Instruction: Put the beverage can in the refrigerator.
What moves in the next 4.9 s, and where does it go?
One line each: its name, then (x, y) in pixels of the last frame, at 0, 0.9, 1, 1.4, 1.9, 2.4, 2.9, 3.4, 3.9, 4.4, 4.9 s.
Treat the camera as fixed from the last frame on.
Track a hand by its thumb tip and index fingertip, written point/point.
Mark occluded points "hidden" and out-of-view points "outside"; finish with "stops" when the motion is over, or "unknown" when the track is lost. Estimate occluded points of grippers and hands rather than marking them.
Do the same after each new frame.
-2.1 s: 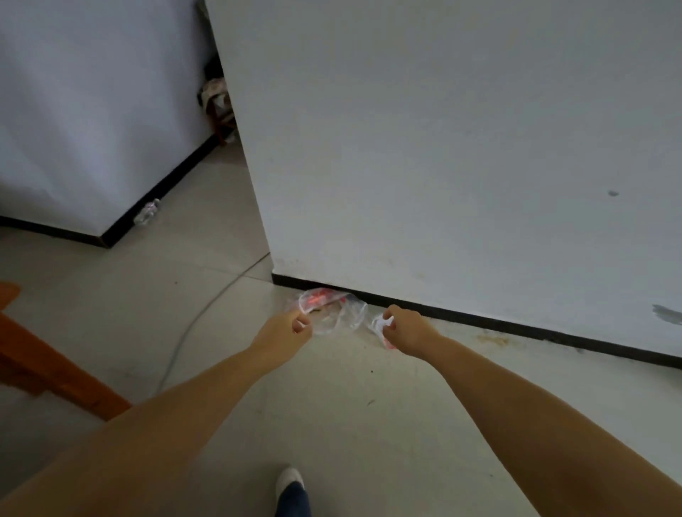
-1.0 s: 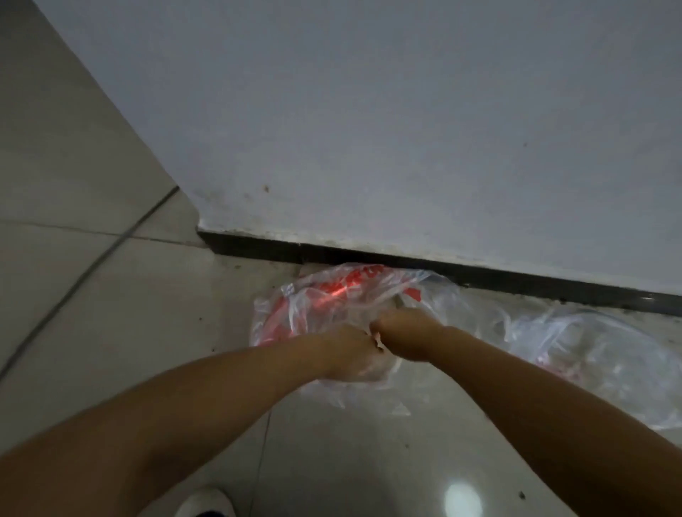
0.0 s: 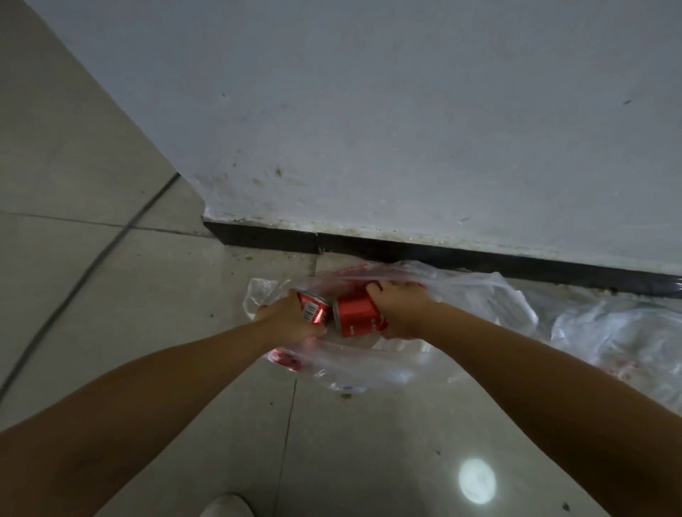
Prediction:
red cola can: (303, 325) (293, 319) (296, 321) (327, 307) (324, 312) hidden hidden hidden hidden hidden hidden
red cola can: (362, 314) (392, 309) (394, 310) (397, 305) (483, 340) hidden hidden hidden hidden hidden hidden
left hand: (327, 329)/(303, 307) (304, 335)/(303, 317) (290, 337)/(288, 325) (353, 330)/(351, 283) (386, 322)/(327, 231) unknown
right hand: (376, 329)/(365, 291) (377, 335)/(384, 285) (379, 336)/(388, 289) (378, 329)/(388, 276) (504, 363)/(533, 270) unknown

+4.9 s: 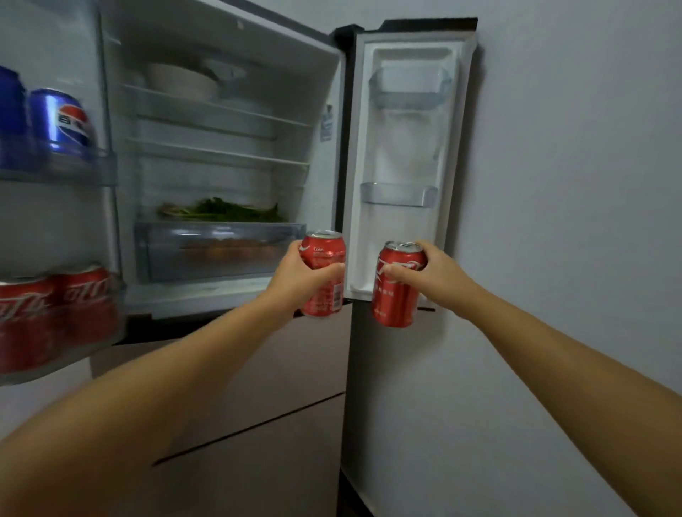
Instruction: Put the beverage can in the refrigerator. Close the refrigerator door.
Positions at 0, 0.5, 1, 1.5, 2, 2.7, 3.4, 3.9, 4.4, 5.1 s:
red cola can: (322, 274) (373, 144) (389, 178) (383, 179) stops
red cola can: (399, 284) (427, 146) (424, 181) (423, 183) (374, 180) stops
wide refrigerator door: (53, 181) (53, 181) (53, 181) (53, 181) (53, 181) (53, 181) (69, 178) (187, 178) (175, 180) (263, 176)
left hand: (345, 265)/(320, 242) (386, 137)/(374, 124) (402, 171)/(394, 162) (393, 171)/(377, 154) (298, 206)/(295, 186) outside (113, 240)/(85, 200) (231, 249)/(242, 241) (251, 239)/(247, 234) (411, 206)/(417, 189)
right hand: (383, 268)/(397, 248) (407, 128)/(424, 119) (400, 164)/(417, 157) (406, 163)/(420, 159) (324, 201)/(318, 190) (43, 318)/(22, 294) (202, 299)/(184, 286) (242, 290)/(252, 249) (241, 269)/(246, 247) (405, 249)/(395, 246)

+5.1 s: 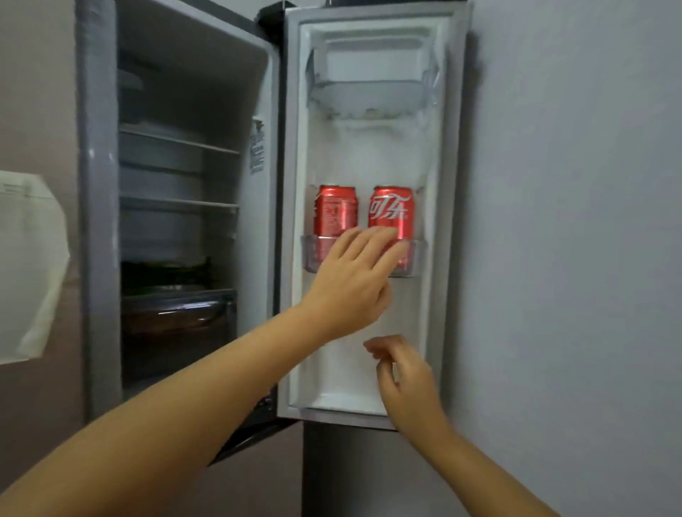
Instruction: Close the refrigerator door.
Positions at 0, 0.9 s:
red cola can: (335, 222) (186, 195)
narrow refrigerator door: (371, 219) (276, 243)
left hand: (386, 277)/(395, 244) (255, 284)/(258, 219)
right hand: (380, 355)/(363, 347) (281, 417)/(324, 340)

